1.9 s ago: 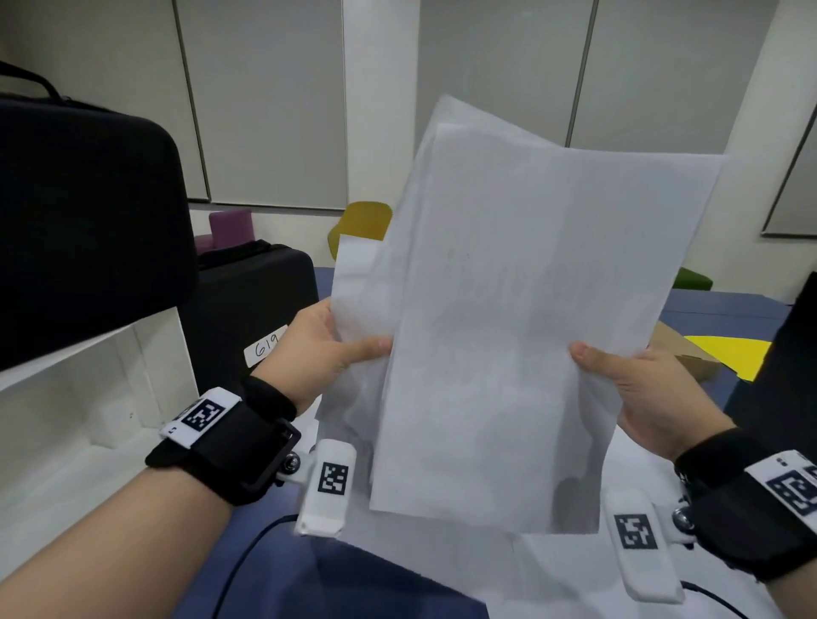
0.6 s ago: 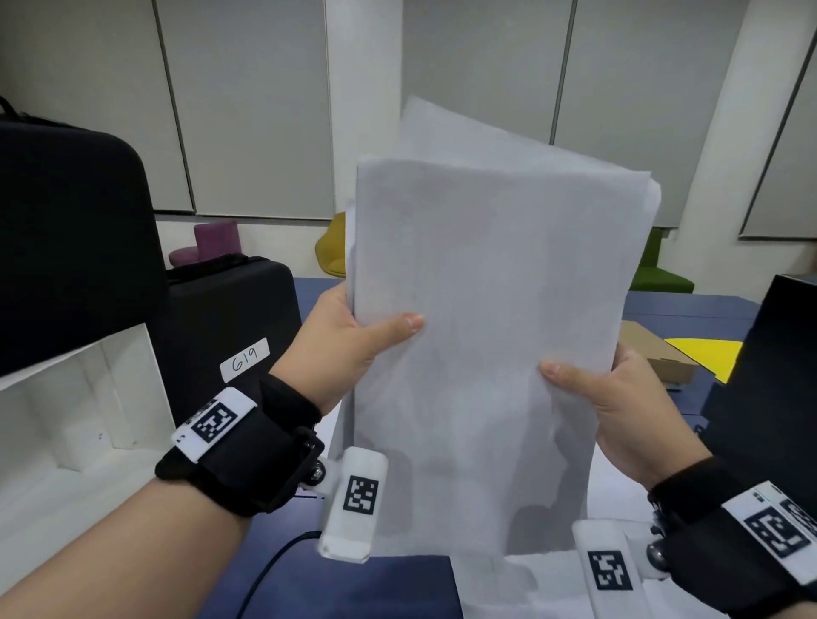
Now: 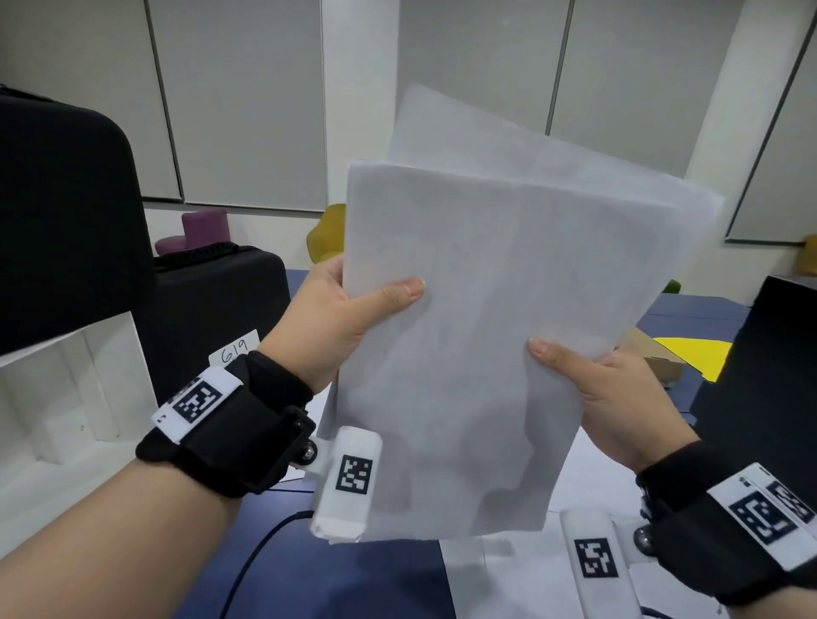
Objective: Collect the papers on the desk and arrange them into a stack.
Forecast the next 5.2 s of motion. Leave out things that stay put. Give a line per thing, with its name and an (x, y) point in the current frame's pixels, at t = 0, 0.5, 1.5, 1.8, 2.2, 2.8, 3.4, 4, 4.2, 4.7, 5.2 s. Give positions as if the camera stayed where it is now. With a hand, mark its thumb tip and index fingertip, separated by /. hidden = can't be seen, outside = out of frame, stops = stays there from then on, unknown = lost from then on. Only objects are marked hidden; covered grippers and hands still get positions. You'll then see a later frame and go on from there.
stack of white papers: (475, 345) (461, 365) (460, 378) (452, 374) (466, 381) (464, 375) (465, 383) (392, 445) (384, 453) (380, 458) (346, 443)
bunch of blank white sheets: hidden (569, 479) (569, 479) (569, 479) (569, 479) (569, 479) (569, 479) (569, 479) (580, 432) (550, 446) (576, 479)
left hand: (415, 286)/(418, 260) (409, 263)/(387, 238) (360, 218)/(349, 241) (400, 257)/(367, 266) (416, 378)/(418, 351) (410, 359)/(414, 345) (405, 403)/(416, 396) (358, 438)/(347, 435) (344, 448)/(328, 448) (337, 434)/(316, 439) (303, 445)/(307, 438)
right hand: (540, 345)/(522, 321) (517, 363)/(517, 325) (510, 379)/(505, 344) (506, 359)/(498, 345) (508, 403)/(498, 377) (516, 380)/(511, 359) (504, 422)/(494, 400) (626, 459)/(653, 467) (625, 473)/(665, 486) (587, 472)/(616, 472) (653, 534)/(670, 523)

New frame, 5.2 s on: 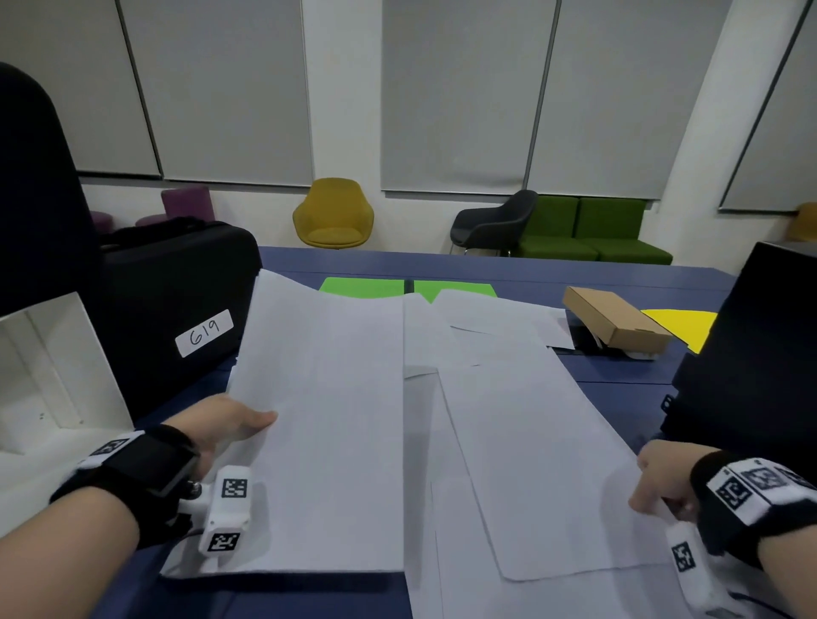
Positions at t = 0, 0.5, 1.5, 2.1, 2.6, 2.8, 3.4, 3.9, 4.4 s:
stack of white papers: (319, 424) (318, 431) (316, 431) (319, 433) (306, 401) (311, 397) (321, 389) (334, 368) (331, 384)
bunch of blank white sheets: (543, 459) (540, 473) (514, 481) (527, 472) (587, 405) (584, 419) (623, 346) (592, 348) (580, 434)
left hand: (273, 427)/(278, 420) (267, 430)/(279, 418) (275, 430)/(266, 422) (280, 434)/(262, 432) (257, 405)/(270, 395) (263, 399)/(274, 390) (273, 398)/(287, 388) (285, 378)/(301, 362) (283, 394)/(298, 378)
right hand: (628, 506)/(645, 495) (589, 517)/(625, 485) (554, 491)/(612, 453) (590, 455)/(614, 447) (642, 371)/(650, 381) (637, 382)/(644, 388) (724, 315)/(694, 303) (677, 357)/(666, 354) (623, 385)/(626, 398)

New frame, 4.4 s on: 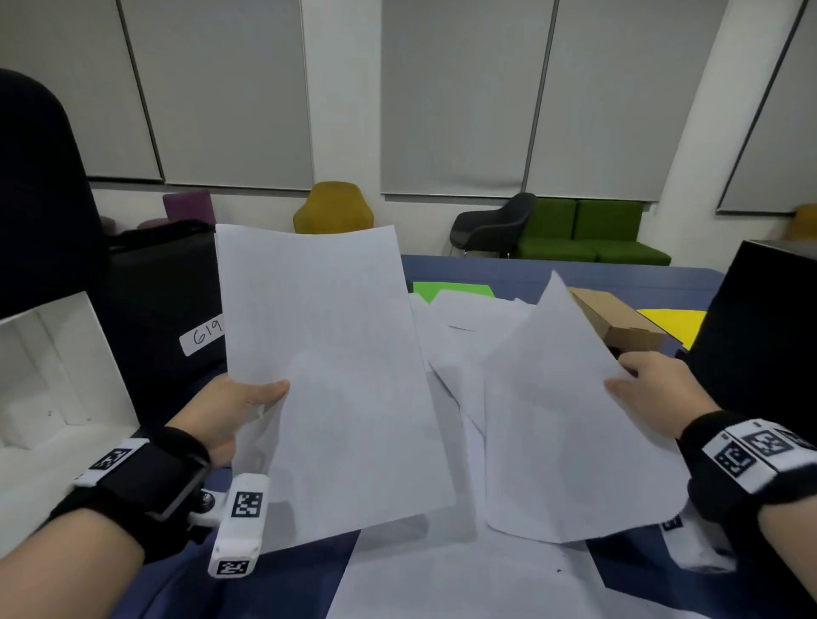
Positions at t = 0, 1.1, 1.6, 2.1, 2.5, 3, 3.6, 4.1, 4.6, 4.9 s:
stack of white papers: (332, 380) (362, 353) (437, 391) (462, 354) (467, 357) (467, 381) (464, 376) (467, 357) (467, 379) (463, 365)
bunch of blank white sheets: (568, 421) (585, 361) (552, 338) hidden hidden hidden hidden hidden hidden hidden
left hand: (285, 389)/(300, 375) (323, 358)/(327, 349) (384, 393)/(395, 381) (398, 358)/(381, 329) (395, 362)/(364, 314) (393, 313)/(348, 250) (392, 302)/(365, 259) (386, 254)/(370, 214) (398, 307)/(367, 261) (406, 321)/(403, 305)
right hand: (616, 379)/(618, 393) (645, 360)/(627, 332) (539, 393)/(518, 352) (531, 361)/(526, 333) (558, 354)/(557, 345) (637, 284)/(564, 290) (549, 315)/(549, 271) (553, 268)/(545, 235) (549, 309)/(539, 283) (529, 327)/(515, 312)

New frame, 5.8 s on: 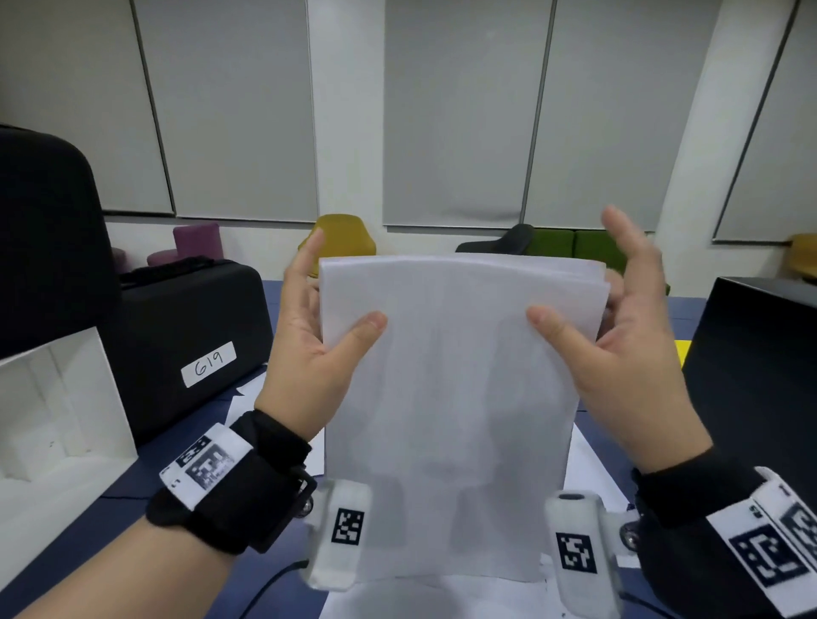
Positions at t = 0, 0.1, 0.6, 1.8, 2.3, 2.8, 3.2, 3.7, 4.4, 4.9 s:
stack of white papers: (449, 411) (451, 412) (453, 416) (453, 394) (453, 377) (454, 386) (403, 356) (386, 339) (429, 373) (437, 392)
white sheets with small ink marks: (447, 600) (447, 600) (447, 600) (447, 600) (447, 600) (447, 600) (447, 600) (470, 598) (458, 609) (458, 609)
left hand: (375, 314)/(322, 229) (376, 303)/(328, 215) (385, 289)/(356, 258) (403, 395)/(407, 361) (389, 355)/(394, 326) (401, 380)/(403, 360) (351, 344)/(353, 334) (330, 319)/(333, 307) (372, 354)/(371, 333) (391, 383)/(393, 354)
right hand: (534, 309)/(599, 217) (529, 301)/(573, 207) (540, 304)/(558, 271) (579, 338)/(536, 325) (533, 344)/(554, 307) (504, 377)/(505, 344) (499, 618)/(509, 523) (517, 537)/(517, 480) (485, 369)/(481, 340) (483, 382)/(494, 343)

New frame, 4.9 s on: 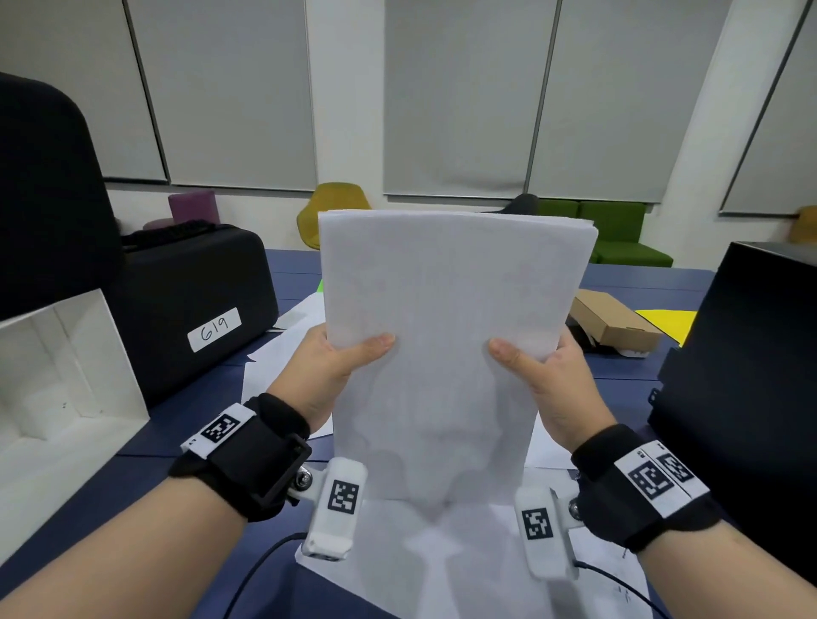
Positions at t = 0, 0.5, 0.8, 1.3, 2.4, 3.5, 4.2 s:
stack of white papers: (444, 355) (449, 352) (449, 353) (448, 358) (323, 301) (335, 383) (385, 416)
white sheets with small ink marks: (472, 559) (472, 559) (472, 559) (472, 559) (472, 559) (515, 463) (553, 446)
left hand: (398, 346)/(401, 317) (383, 288)/(369, 257) (367, 269)/(339, 196) (392, 344)/(405, 320) (276, 302)/(281, 300) (287, 357)/(299, 344) (343, 386)/(344, 379)
right hand: (492, 345)/(502, 308) (553, 290)/(562, 280) (542, 284)/(549, 256) (510, 325)/(497, 300) (458, 470)/(471, 436) (507, 405)/(515, 400) (567, 413)/(599, 411)

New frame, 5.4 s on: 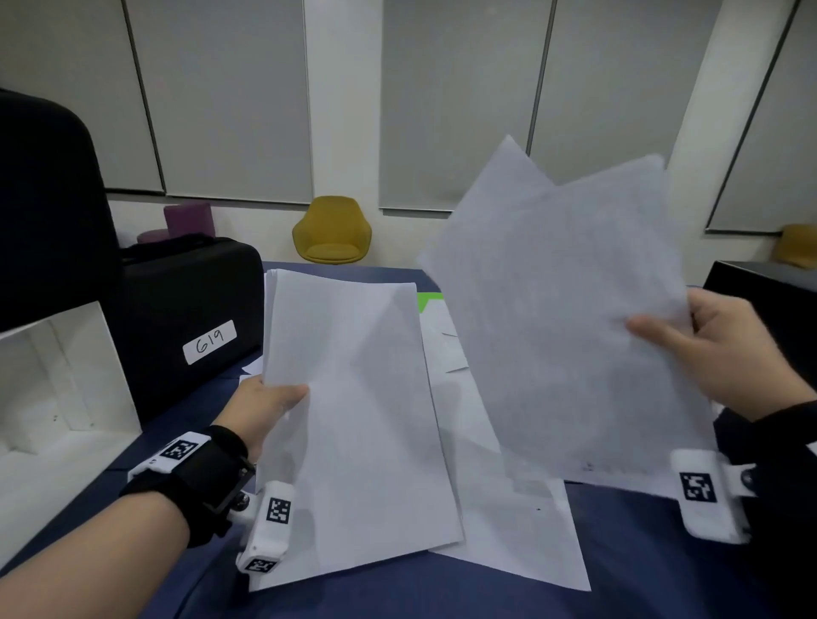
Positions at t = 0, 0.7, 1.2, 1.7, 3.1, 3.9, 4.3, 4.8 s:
stack of white papers: (351, 419) (429, 426) (460, 316) (446, 345) (442, 352) (431, 360) (435, 363) (438, 365)
white sheets with small ink marks: (574, 325) (465, 398) (488, 265) (456, 304) hidden hidden hidden hidden
left hand: (308, 395)/(316, 386) (376, 369)/(384, 368) (385, 332)/(392, 310) (407, 269)/(386, 237) (393, 326)/(399, 314) (383, 339)/(387, 323) (385, 367)/(389, 346) (383, 409)/(390, 393)
right hand: (627, 320)/(624, 317) (512, 377)/(506, 364) (519, 327)/(521, 304) (493, 304)/(517, 258) (489, 337)/(489, 317) (474, 355)/(475, 339) (474, 380)/(471, 358) (474, 400)/(469, 384)

